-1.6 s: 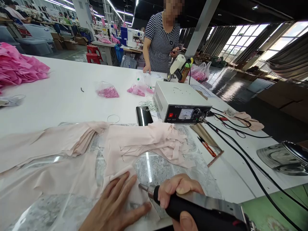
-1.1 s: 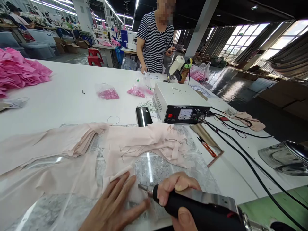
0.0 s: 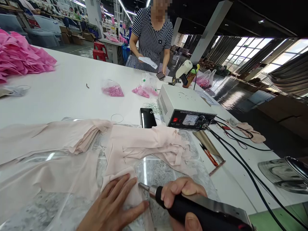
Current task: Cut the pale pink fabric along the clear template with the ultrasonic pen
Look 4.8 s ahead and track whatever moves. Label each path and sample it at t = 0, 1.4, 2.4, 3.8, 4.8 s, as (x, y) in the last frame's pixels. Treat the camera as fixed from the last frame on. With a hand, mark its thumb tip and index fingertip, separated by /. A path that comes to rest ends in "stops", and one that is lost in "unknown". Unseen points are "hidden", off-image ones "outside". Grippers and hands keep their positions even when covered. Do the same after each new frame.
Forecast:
black ultrasonic cutting pen: (200, 211) (214, 217) outside outside outside
pale pink fabric piece: (81, 180) (84, 179) (87, 176) (116, 166) (115, 165)
left hand: (132, 218)/(149, 203) outside/(145, 204) (130, 191)/(143, 189) (155, 210)/(157, 221) (149, 206)/(162, 225)
right hand: (192, 213)/(185, 195) (208, 214)/(198, 196) outside/(236, 226) outside outside

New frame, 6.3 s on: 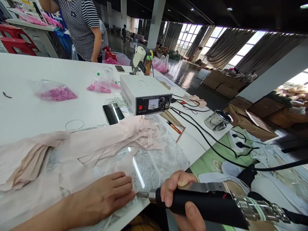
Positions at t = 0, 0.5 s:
right hand: (191, 204)/(182, 187) (183, 203)/(177, 191)

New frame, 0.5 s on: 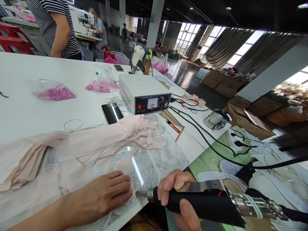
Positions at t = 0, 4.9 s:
pale pink fabric piece: (70, 184) (83, 173)
left hand: (127, 197)/(136, 200) (117, 190)/(132, 191)

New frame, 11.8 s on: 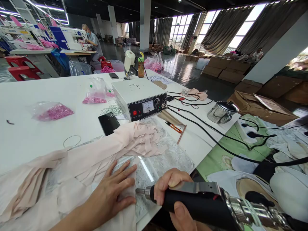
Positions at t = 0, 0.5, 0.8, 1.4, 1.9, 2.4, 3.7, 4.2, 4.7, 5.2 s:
black ultrasonic cutting pen: (193, 202) (189, 198) (187, 196) (181, 187) (179, 180) (180, 172) hidden hidden hidden hidden
pale pink fabric piece: (82, 202) (83, 196) (83, 196) (83, 189) (85, 188) (84, 192) outside outside outside outside
left hand: (133, 196)/(132, 188) (133, 194)/(132, 186) (133, 194)/(132, 185) (135, 195)/(132, 184) (133, 196)/(131, 186) (132, 195)/(129, 187) (120, 196)/(117, 193) unknown

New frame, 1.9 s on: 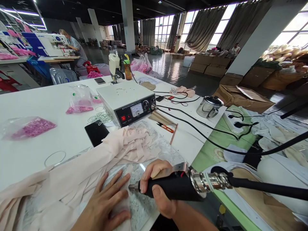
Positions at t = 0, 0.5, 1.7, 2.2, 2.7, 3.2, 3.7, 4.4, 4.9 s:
black ultrasonic cutting pen: (172, 186) (172, 177) hidden hidden hidden hidden hidden hidden hidden
pale pink fabric piece: (72, 212) (73, 216) outside outside outside outside outside outside outside
left hand: (129, 209)/(126, 198) (128, 208)/(124, 201) (115, 211)/(112, 209) unknown
right hand: (151, 187)/(151, 180) (156, 178)/(155, 168) unknown

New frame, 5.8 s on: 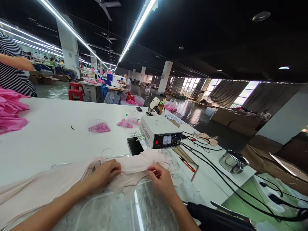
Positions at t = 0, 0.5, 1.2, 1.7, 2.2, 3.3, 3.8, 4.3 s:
black ultrasonic cutting pen: (219, 219) (219, 219) (219, 219) (219, 219) (219, 219) (219, 219) (219, 219) (225, 218)
pale pink fabric piece: (135, 164) (126, 188) (124, 214) (127, 211) (126, 198) (128, 195) (126, 198) (119, 198)
left hand: (123, 172)/(123, 165) (107, 223)/(107, 230) outside/(123, 223) outside outside/(146, 224) outside/(146, 226) outside/(143, 228) outside/(143, 228)
right hand: (150, 171)/(147, 172) (139, 198)/(134, 201) (145, 202)/(144, 209) (149, 213)/(146, 218) (157, 220)/(151, 216) (159, 228)/(152, 216) (166, 229)/(158, 219) (227, 216)/(215, 202)

